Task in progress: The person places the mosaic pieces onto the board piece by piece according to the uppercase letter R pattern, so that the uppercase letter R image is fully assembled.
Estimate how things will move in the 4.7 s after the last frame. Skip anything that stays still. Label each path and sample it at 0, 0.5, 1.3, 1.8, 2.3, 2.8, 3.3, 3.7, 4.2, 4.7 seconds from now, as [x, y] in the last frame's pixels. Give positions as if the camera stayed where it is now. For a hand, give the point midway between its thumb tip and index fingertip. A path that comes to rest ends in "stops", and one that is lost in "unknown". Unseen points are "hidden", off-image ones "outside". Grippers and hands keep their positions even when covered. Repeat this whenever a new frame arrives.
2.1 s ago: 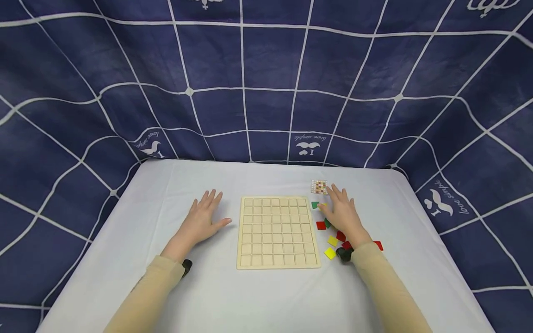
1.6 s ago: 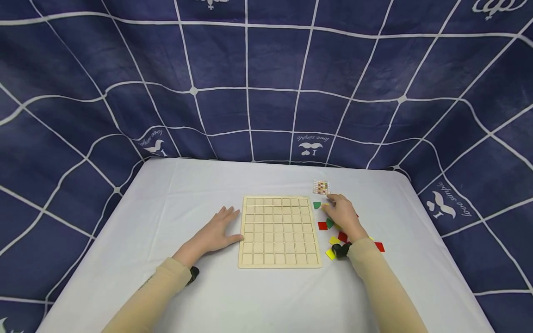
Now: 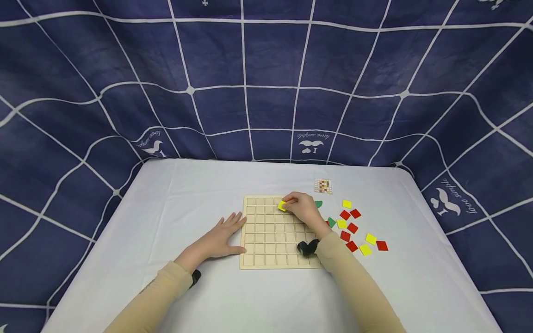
yellow square tile: [281, 205] [269, 209] stops
red square tile: [324, 226] [324, 226] [324, 226] [323, 223] [325, 224] [310, 207] [281, 207] stops
right hand: [281, 205] [267, 209] [296, 205] [318, 226] [319, 229] [306, 210] [278, 206] [275, 208] [276, 208] [326, 196]

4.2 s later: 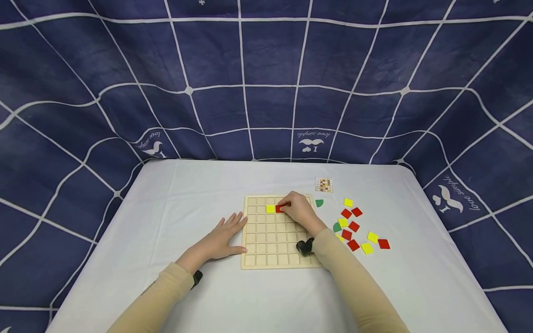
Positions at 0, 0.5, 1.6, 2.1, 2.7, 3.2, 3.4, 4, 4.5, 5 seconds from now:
yellow square tile: [348, 203] hidden [337, 200] [300, 204] [289, 209] stops
green quarter-circle tile: [319, 203] [319, 203] [319, 203] [319, 203] [319, 203] [319, 203] [319, 203] [319, 202] [320, 202] [305, 199]
right hand: [277, 208] [327, 195] [337, 201] [299, 204] [286, 207] [299, 198] [314, 194] [316, 204] [317, 204] [302, 201]

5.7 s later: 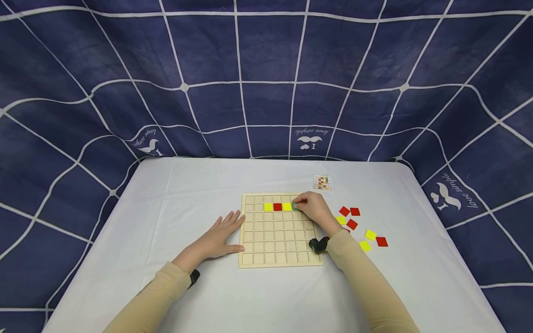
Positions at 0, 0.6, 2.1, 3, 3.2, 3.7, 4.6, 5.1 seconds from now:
red square tile: [344, 211] [344, 211] [338, 206] [299, 214] stops
right hand: [291, 206] [305, 200] [335, 208] [295, 214] [294, 215] [298, 213] [330, 227] [331, 230]

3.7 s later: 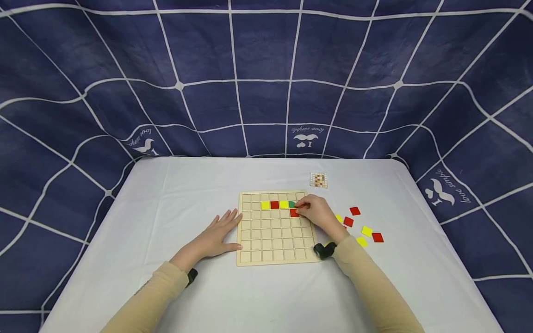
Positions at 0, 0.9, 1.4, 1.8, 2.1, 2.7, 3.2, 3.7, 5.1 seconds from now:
green quarter-circle tile: hidden [330, 222] [330, 225] [322, 218] [309, 216] [295, 222] stops
right hand: [294, 211] [326, 224] [327, 228] [318, 220] [304, 214] [292, 222] [292, 223] [313, 208] [360, 231]

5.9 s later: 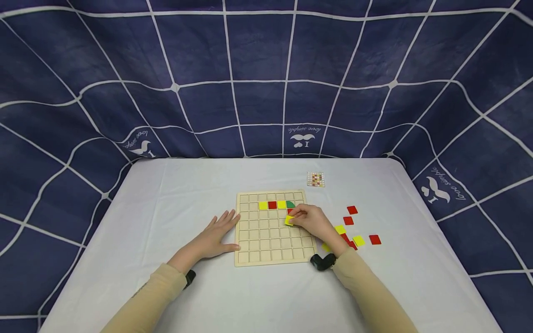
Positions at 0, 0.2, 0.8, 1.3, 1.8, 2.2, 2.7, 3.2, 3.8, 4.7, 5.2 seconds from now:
red square tile: [351, 210] [351, 210] [351, 210] [351, 210] [352, 209] [353, 206] [342, 202] [297, 207] [273, 224] stops
right hand: [287, 222] [281, 223] [279, 222] [316, 201] [352, 205] [350, 210] [340, 203] [293, 210] [269, 224] [283, 216] [317, 227]

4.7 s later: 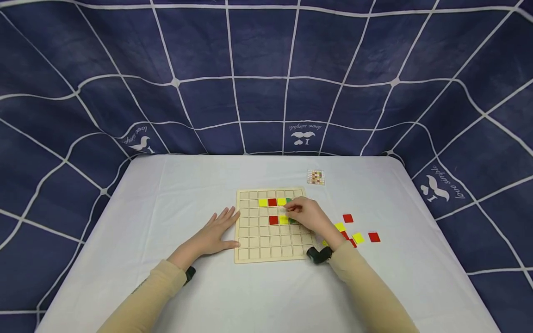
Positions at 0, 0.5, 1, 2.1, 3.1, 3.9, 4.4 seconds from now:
yellow square tile: [329, 233] [329, 233] [329, 231] [269, 219] [264, 222] stops
right hand: [283, 214] [317, 225] [324, 235] [265, 219] [259, 222] [327, 205] [345, 220]

